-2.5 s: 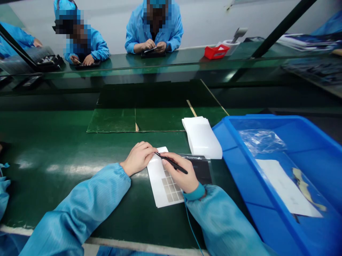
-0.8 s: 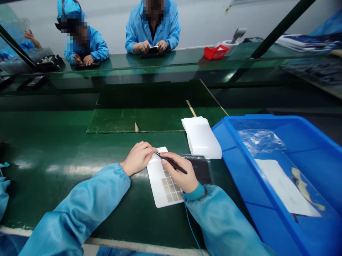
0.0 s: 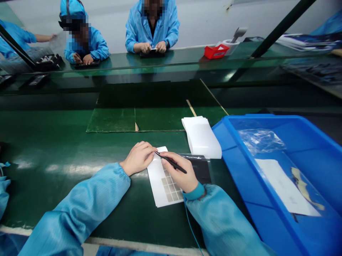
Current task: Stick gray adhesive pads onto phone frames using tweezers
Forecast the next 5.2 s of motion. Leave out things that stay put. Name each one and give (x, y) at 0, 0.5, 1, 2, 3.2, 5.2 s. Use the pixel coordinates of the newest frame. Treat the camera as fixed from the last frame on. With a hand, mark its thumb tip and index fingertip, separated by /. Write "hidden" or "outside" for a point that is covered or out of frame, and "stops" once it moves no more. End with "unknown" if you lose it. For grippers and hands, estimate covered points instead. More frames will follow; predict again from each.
black tray with phone frame: hidden hidden hidden hidden (145, 95) (103, 138)
left hand: (154, 153)/(158, 152) (154, 153)/(158, 152) (153, 152)/(158, 153) (153, 152)/(158, 153) (152, 152)/(157, 153) (83, 130)/(81, 122)

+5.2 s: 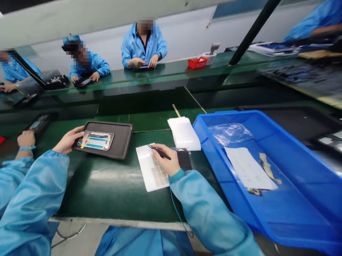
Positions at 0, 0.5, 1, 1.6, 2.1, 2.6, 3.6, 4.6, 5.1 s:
black tweezers: (160, 152) (164, 151) (171, 166) stops
black tray with phone frame: (104, 140) (130, 180) stops
left hand: (88, 134)/(86, 128) (129, 149)/(135, 145) (150, 168)/(154, 168) (151, 170)/(152, 168) (151, 169)/(151, 169) (151, 169)/(151, 169) (152, 169)/(153, 168) stops
right hand: (154, 151)/(152, 147) (154, 154)/(157, 151) (161, 166)/(163, 166) (162, 169)/(163, 167) (162, 169)/(163, 168) (161, 167)/(163, 167) (162, 167)/(165, 167) (161, 168)/(163, 168) (163, 166)/(166, 166)

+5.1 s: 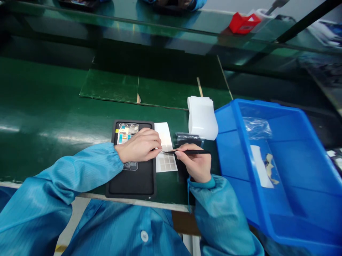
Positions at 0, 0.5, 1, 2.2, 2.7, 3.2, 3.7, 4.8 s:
black tweezers: (187, 152) (192, 146) (147, 130) (144, 131) (143, 132) (143, 132) (145, 132) (147, 131)
white sheet of gray adhesive pads: (165, 147) (165, 140) stops
small gray adhesive pad: (164, 152) (165, 149) (131, 130) stops
left hand: (161, 149)/(160, 151) (127, 136)/(130, 135) (118, 137)/(120, 136) (118, 137)/(120, 137) (118, 137)/(120, 137) (119, 139)/(124, 136) (120, 140)/(125, 137) (121, 144)/(126, 136)
right hand: (175, 150)/(177, 150) (177, 144)/(180, 144) (134, 129)/(138, 131) (132, 130)/(136, 131) (131, 129)/(136, 131) (131, 130)/(136, 131) (134, 130)/(137, 131) (136, 128)/(139, 130)

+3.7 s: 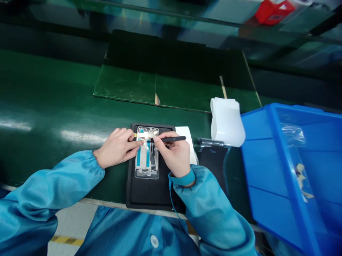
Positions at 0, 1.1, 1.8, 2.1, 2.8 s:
black tweezers: (168, 139) (171, 139) (170, 138) (172, 137) (183, 144)
black tray with phone frame: (152, 166) (152, 166) (152, 166) (152, 167) (69, 139)
small gray adhesive pad: (149, 136) (149, 136) (149, 136) (150, 133) (70, 108)
left hand: (138, 147)/(143, 143) (139, 151)/(143, 142) (136, 142)/(128, 142) (132, 141)/(124, 147) (57, 111)/(49, 117)
right hand: (155, 136)/(158, 138) (158, 135)/(161, 136) (159, 135)/(161, 136) (161, 134)/(163, 135) (173, 144)/(172, 141)

